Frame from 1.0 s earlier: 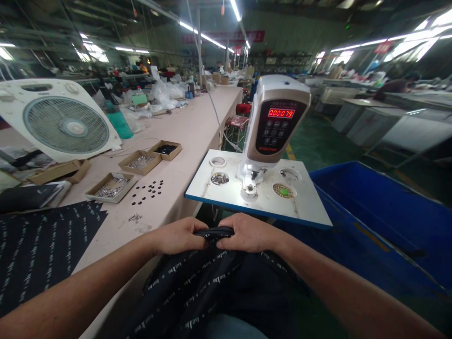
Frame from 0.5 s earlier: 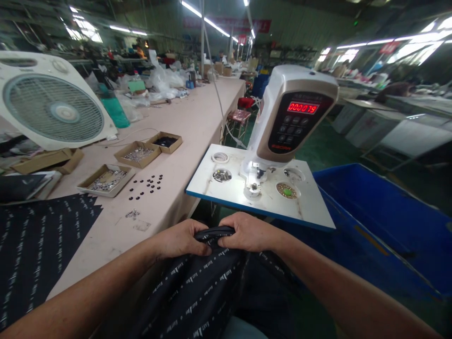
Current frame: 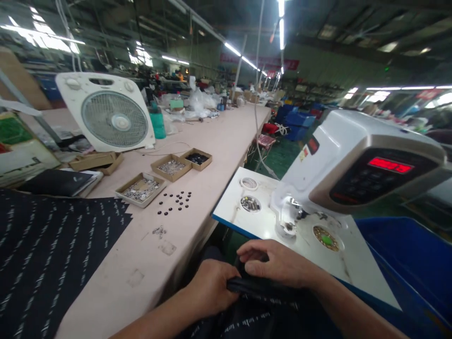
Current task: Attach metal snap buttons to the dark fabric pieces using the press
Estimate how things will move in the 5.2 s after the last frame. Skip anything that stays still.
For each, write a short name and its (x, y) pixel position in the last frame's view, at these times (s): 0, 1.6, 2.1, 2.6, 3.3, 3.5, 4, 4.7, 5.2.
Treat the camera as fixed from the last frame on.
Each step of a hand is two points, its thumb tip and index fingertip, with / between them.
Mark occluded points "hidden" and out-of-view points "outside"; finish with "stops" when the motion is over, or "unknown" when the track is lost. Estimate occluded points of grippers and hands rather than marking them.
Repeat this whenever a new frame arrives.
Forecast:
dark printed fabric piece: (258, 311) hidden hidden (205, 286) outside outside outside outside outside
black snap button cap: hidden (188, 200) (187, 203) (186, 207) (265, 327) outside outside hidden hidden
right hand: (243, 267)/(237, 257) (189, 200)/(188, 204) (188, 203)/(187, 205) (186, 206)/(186, 209) (270, 334)/(264, 336) outside outside outside outside

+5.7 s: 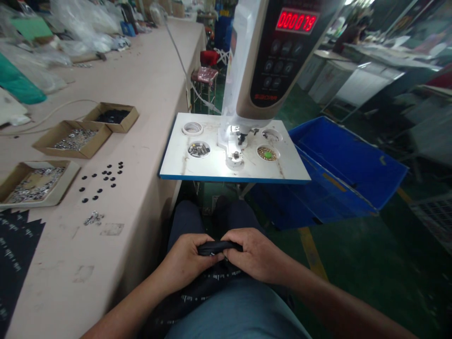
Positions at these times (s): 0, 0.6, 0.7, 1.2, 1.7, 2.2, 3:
dark printed fabric piece: (208, 280) (211, 273) (211, 273) (210, 274) (211, 273) (214, 272) (235, 250)
left hand: (224, 254)/(219, 258) (224, 250)/(214, 255) (224, 250)/(214, 255) (222, 251)/(214, 256) (220, 254)/(209, 257) (219, 252)/(214, 256) (229, 239)/(222, 243)
right hand: (228, 252)/(223, 256) (227, 248)/(221, 250) (227, 247)/(221, 250) (228, 247)/(220, 248) (223, 247)/(220, 251) (222, 247)/(220, 249) (226, 228)/(222, 224)

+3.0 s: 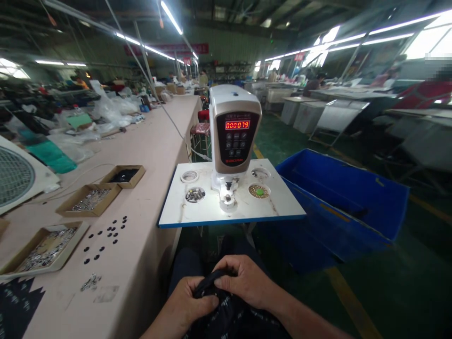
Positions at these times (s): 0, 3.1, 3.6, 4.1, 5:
dark printed fabric piece: (226, 313) hidden hidden (213, 280) (226, 279)
right hand: (215, 284)/(212, 278) (229, 191)/(230, 192) (230, 190)/(231, 190) (226, 201)/(223, 203) (229, 240)/(223, 240)

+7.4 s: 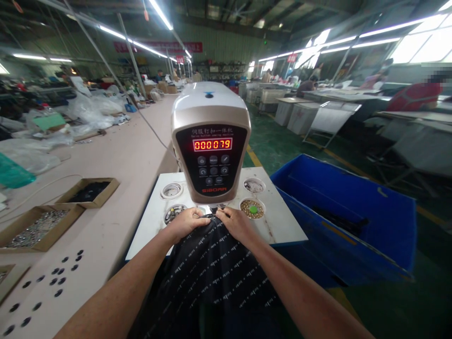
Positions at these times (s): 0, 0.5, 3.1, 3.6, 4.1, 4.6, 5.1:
right hand: (217, 212)/(214, 212) (219, 211)/(216, 209) (50, 333)/(57, 326) (52, 286)/(56, 287) (57, 283)/(60, 287) (67, 284)/(67, 285) (69, 287)/(71, 291)

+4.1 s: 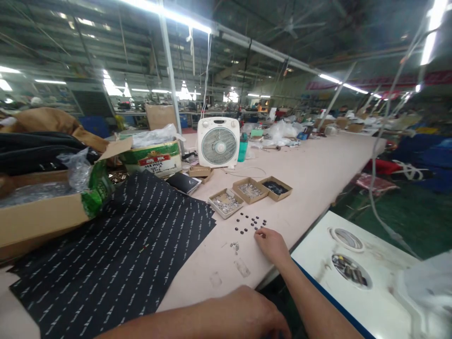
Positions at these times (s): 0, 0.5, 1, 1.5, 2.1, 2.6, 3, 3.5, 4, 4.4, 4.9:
dark printed fabric piece: (124, 250) (124, 250) (124, 250) (124, 250) (124, 250) (124, 250) (124, 250) (124, 250) (158, 251) hidden hidden
black snap button cap: (256, 230) (257, 233) (257, 236) (258, 240) (226, 273) (228, 289) (230, 294) (232, 310) (237, 321) hidden hidden
left hand: outside (192, 253)/(190, 247) (193, 248)/(190, 246) (193, 248)/(190, 245) (228, 274)/(228, 284) (232, 292)/(228, 298) (231, 295)/(227, 305) (193, 259)/(189, 245) (192, 250)/(189, 250) (233, 279)/(224, 276) (313, 328)/(374, 291)
right hand: (258, 234)/(254, 236) (259, 239)/(257, 239) (260, 242)/(258, 245) (259, 240)/(259, 244) (228, 276)/(228, 284) (232, 290)/(228, 300) (232, 295)/(229, 306) (233, 310)/(230, 319) (240, 326)/(236, 332) (221, 334)/(220, 338) outside

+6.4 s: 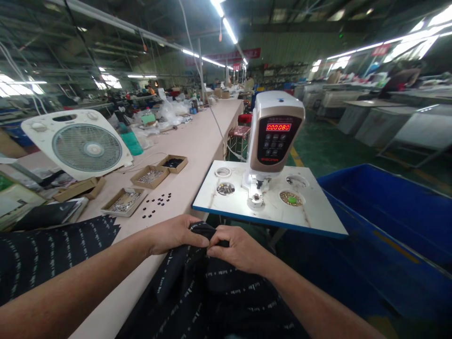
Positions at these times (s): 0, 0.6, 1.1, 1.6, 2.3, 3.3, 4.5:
dark printed fabric piece: (205, 287) (190, 284) hidden hidden (187, 264) (213, 288) (211, 297)
left hand: (208, 244)/(210, 240) (199, 241)/(205, 242) (206, 246)/(210, 245) (203, 255)/(209, 248) (206, 248)/(200, 253) (216, 279)/(220, 276) (199, 294)/(210, 288)
right hand: (208, 251)/(209, 253) (210, 243)/(210, 245) (213, 241)/(213, 241) (215, 240)/(215, 241) (223, 233)/(223, 236) (224, 260)/(222, 266) (218, 289)/(211, 294)

